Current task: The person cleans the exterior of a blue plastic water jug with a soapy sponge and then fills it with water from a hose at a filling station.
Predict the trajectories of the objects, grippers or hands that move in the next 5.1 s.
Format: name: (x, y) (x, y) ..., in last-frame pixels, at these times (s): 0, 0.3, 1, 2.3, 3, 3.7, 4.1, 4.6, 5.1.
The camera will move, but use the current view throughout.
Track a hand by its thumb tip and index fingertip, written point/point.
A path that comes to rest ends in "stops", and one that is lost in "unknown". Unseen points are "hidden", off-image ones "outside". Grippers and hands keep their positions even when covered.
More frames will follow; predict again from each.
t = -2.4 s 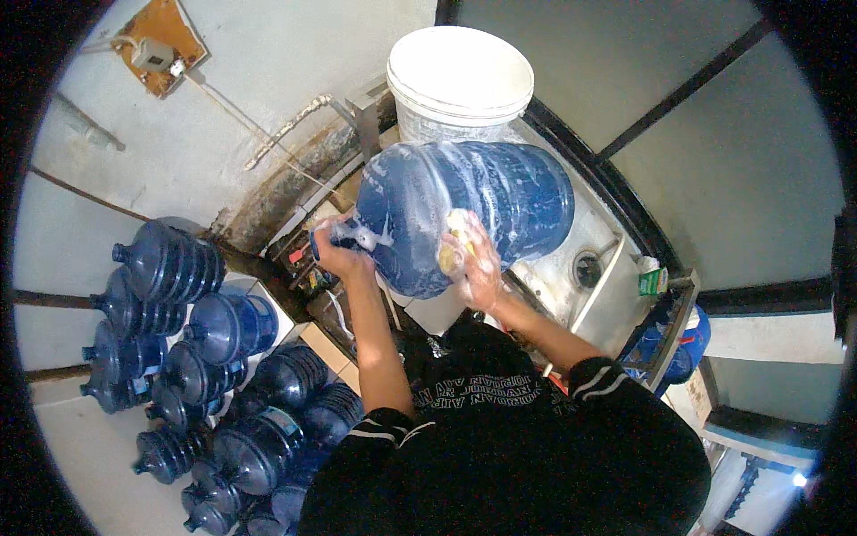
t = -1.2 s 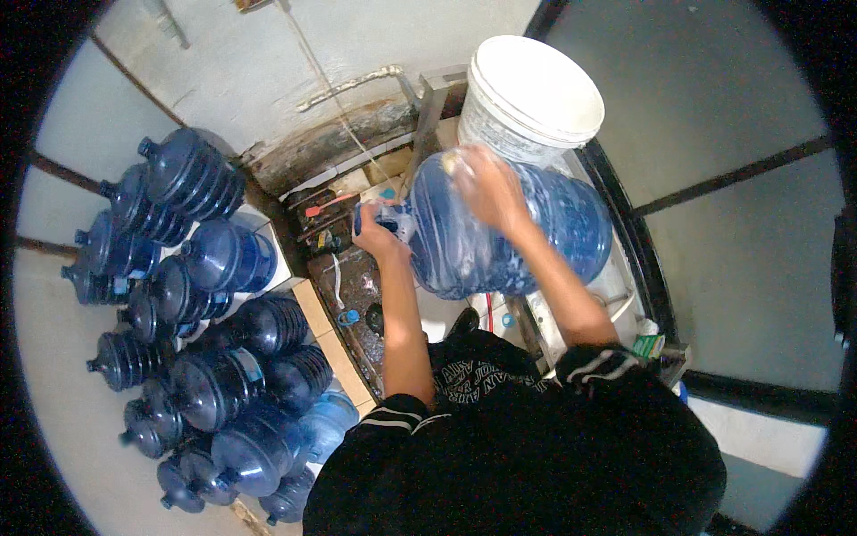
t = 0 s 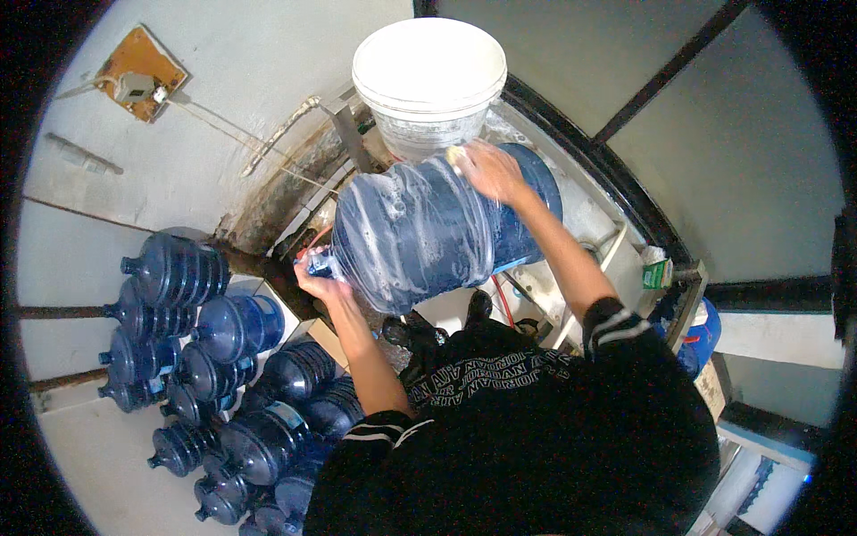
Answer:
soapy blue water jug: (439, 230) (435, 228) (436, 242) (403, 241) (412, 233) (436, 235) (430, 222) (435, 228) (430, 239)
yellow sponge: (458, 158) (477, 169) (513, 154) (523, 217) (480, 184) (437, 156) (415, 236) (359, 237) (336, 189)
left hand: (302, 259)/(307, 255) (305, 265)/(308, 268) (296, 262)/(302, 260) (292, 271)/(308, 249) (288, 258)/(306, 245) (287, 247)/(295, 241) (286, 245)/(295, 240) (292, 254)/(299, 250) (305, 244)/(308, 241)
right hand: (461, 164)/(466, 154) (483, 180)/(489, 160) (514, 161)/(521, 158) (528, 220)/(528, 192) (516, 225)/(503, 221) (446, 162)/(442, 155) (427, 240)/(404, 214) (372, 256)/(355, 241) (340, 193)/(349, 186)

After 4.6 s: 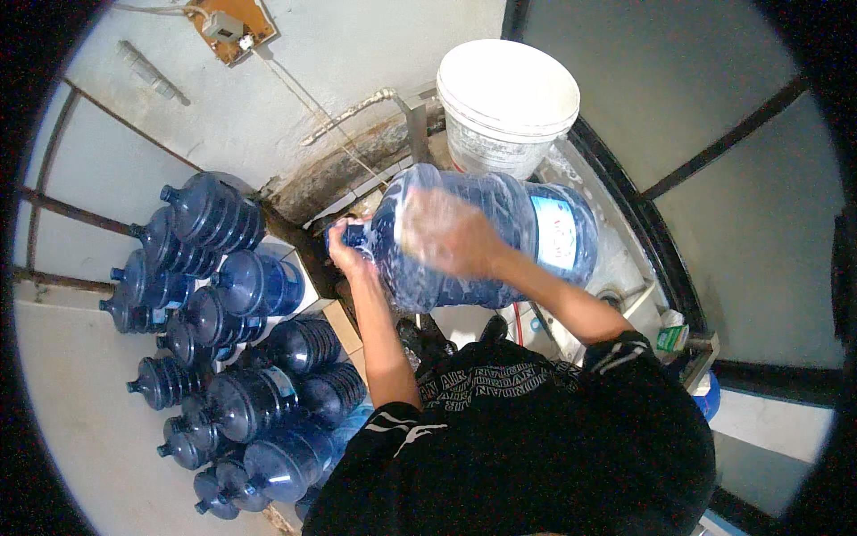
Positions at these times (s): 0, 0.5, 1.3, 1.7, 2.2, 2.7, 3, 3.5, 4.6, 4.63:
soapy blue water jug: (479, 237) (473, 246) (481, 231) (478, 226) (469, 230) (458, 236) (455, 254) (450, 256) (472, 228) (470, 228)
yellow sponge: (412, 222) (396, 176) (478, 162) (531, 271) (558, 193) (577, 230) (571, 216) (561, 192) (488, 186) (485, 204)
left hand: (339, 223)/(347, 222) (355, 218)/(358, 216) (348, 216)/(355, 215) (344, 224)/(350, 227) (338, 231)/(345, 234) (327, 243)/(333, 244) (322, 264)/(333, 258) (323, 257)/(334, 255) (324, 211)/(330, 209) (324, 210)/(331, 208)
right hand: (419, 243)/(407, 225) (400, 181)/(409, 177) (482, 176)/(491, 170) (510, 274)/(539, 251) (551, 203)/(567, 193) (577, 228)/(570, 217) (544, 203)/(536, 196) (564, 195)/(549, 184) (494, 205)/(491, 180) (490, 221)/(489, 192)

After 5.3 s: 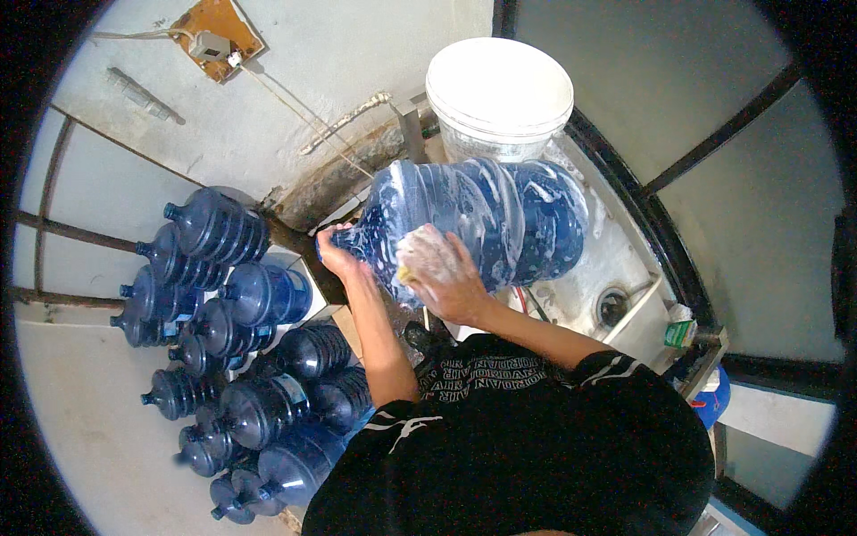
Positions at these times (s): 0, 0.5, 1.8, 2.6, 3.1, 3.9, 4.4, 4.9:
soapy blue water jug: (469, 228) (465, 229) (449, 241) (450, 258) (451, 250) (462, 248) (462, 237) (461, 252)
yellow sponge: (408, 268) (507, 208) (563, 197) (556, 204) (550, 209) (478, 217) (457, 295) (384, 201)
left hand: (327, 228)/(334, 227) (328, 229)/(334, 229) (318, 253)/(326, 251) (325, 267)/(343, 255) (309, 260)/(318, 254) (314, 274)/(323, 268) (320, 255)/(326, 254) (325, 264)/(332, 266)
right hand: (419, 273)/(413, 240) (498, 221)/(514, 195) (564, 204)/(562, 200) (539, 237)/(525, 236) (554, 213)/(558, 198) (482, 231)/(477, 206) (454, 299)/(454, 273) (393, 213)/(394, 205)

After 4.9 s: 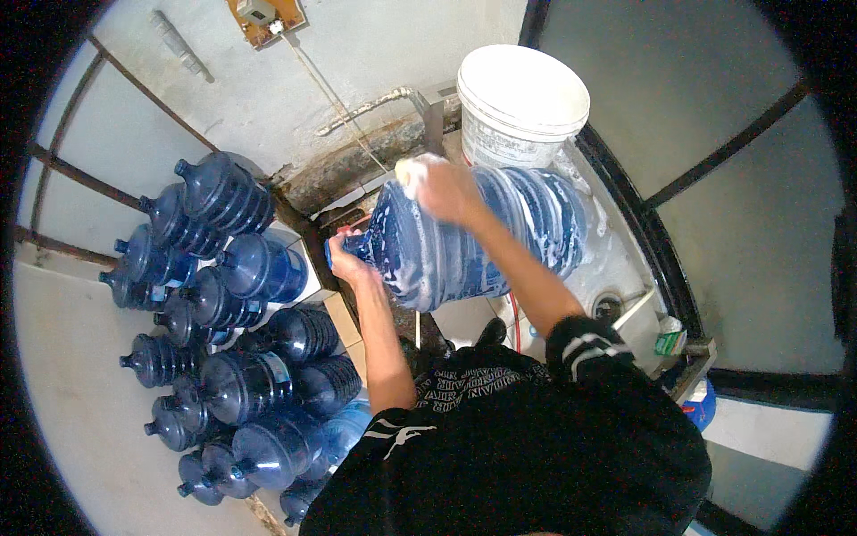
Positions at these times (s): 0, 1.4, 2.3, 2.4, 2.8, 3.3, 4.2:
soapy blue water jug: (471, 236) (461, 231) (442, 256) (440, 265) (440, 274) (448, 268) (475, 237)
yellow sponge: (408, 174) (530, 238) (564, 245) (562, 211) hidden hidden (529, 272)
left hand: (338, 231)/(344, 234) (337, 246)/(343, 243) (333, 265)/(346, 256) (328, 271)/(346, 259) (326, 269)/(342, 256) (337, 255)/(355, 244) (348, 183)/(357, 183)
right hand: (415, 186)/(416, 180) (514, 246)/(534, 224) (560, 243)/(552, 238) (561, 217)/(547, 208) (545, 261)/(536, 255) (546, 242)/(534, 237) (518, 270)/(529, 247)

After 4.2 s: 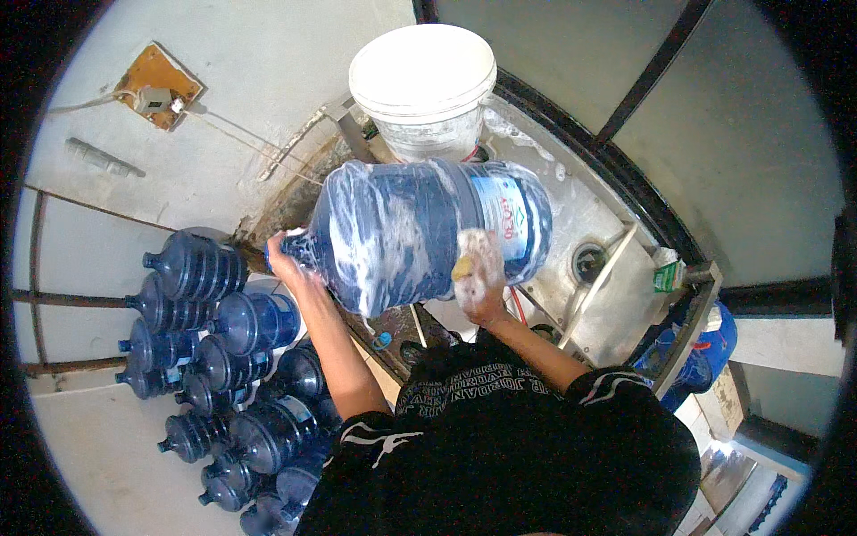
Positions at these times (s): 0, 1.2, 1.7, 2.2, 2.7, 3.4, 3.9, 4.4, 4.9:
soapy blue water jug: (426, 233) (465, 182) (482, 164) (509, 165) (532, 149) (536, 156) stops
yellow sponge: (465, 265) (381, 225) (554, 60) (505, 64) hidden hidden hidden hidden hidden
cream-white water hose: (597, 281) (597, 281) (597, 281) (597, 281) (597, 281) (597, 281) (566, 296) (514, 265) (390, 274)
left hand: (277, 233)/(285, 230) (347, 123)/(344, 127) (481, 90)/(470, 82) (556, 100)/(546, 87) (593, 71)/(579, 59) (592, 268)/(598, 246) (585, 274)/(571, 280) (508, 261)/(495, 280) (345, 274)/(336, 284)
right hand: (459, 263)/(462, 236) (391, 230)/(385, 206) (547, 62)/(548, 53) (488, 42)/(475, 32) (711, 182)/(701, 177) (588, 406)/(585, 403) (579, 413)/(576, 407) (579, 338)/(575, 334) (527, 270)/(524, 271)

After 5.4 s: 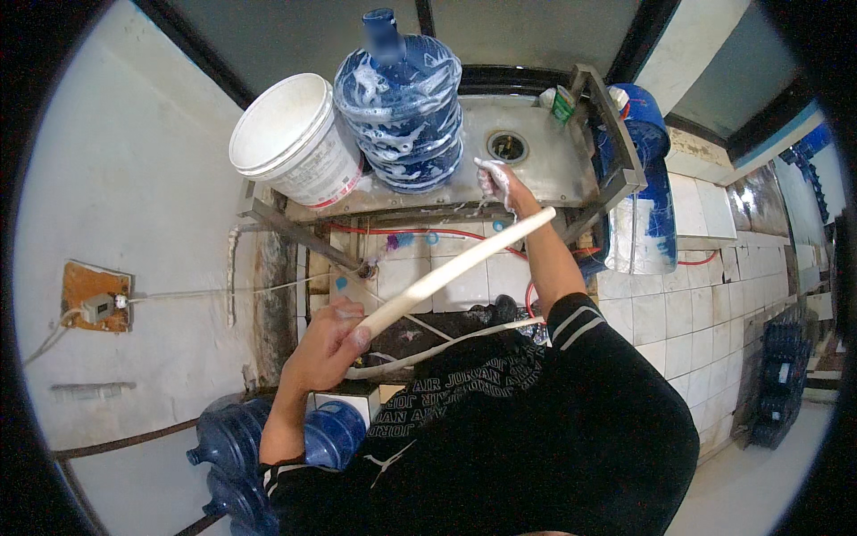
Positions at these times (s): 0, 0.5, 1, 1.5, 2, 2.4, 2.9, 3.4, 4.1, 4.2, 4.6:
cream-white water hose: (418, 291) (445, 295) (470, 309) (444, 261) (434, 249) (425, 250) (403, 262) (401, 270) (509, 230) (536, 220) (528, 234)
left hand: (369, 334)/(355, 342) (397, 338)/(377, 342) (413, 351)/(392, 357) (405, 301)/(393, 319) (397, 286)/(387, 316) (390, 290)/(382, 321) (372, 310)/(374, 340) (373, 316)/(376, 345) (484, 245)/(491, 256) (461, 245)/(471, 252) (432, 242)/(433, 236)
right hand: (476, 159)/(486, 173) (498, 159)/(494, 165) (505, 153)/(498, 155) (493, 168)/(506, 182) (502, 181)/(501, 193) (491, 184)/(483, 185) (470, 206)/(464, 197) (464, 217)/(457, 190) (482, 188)/(476, 194) (500, 190)/(496, 201) (539, 237)/(548, 249)

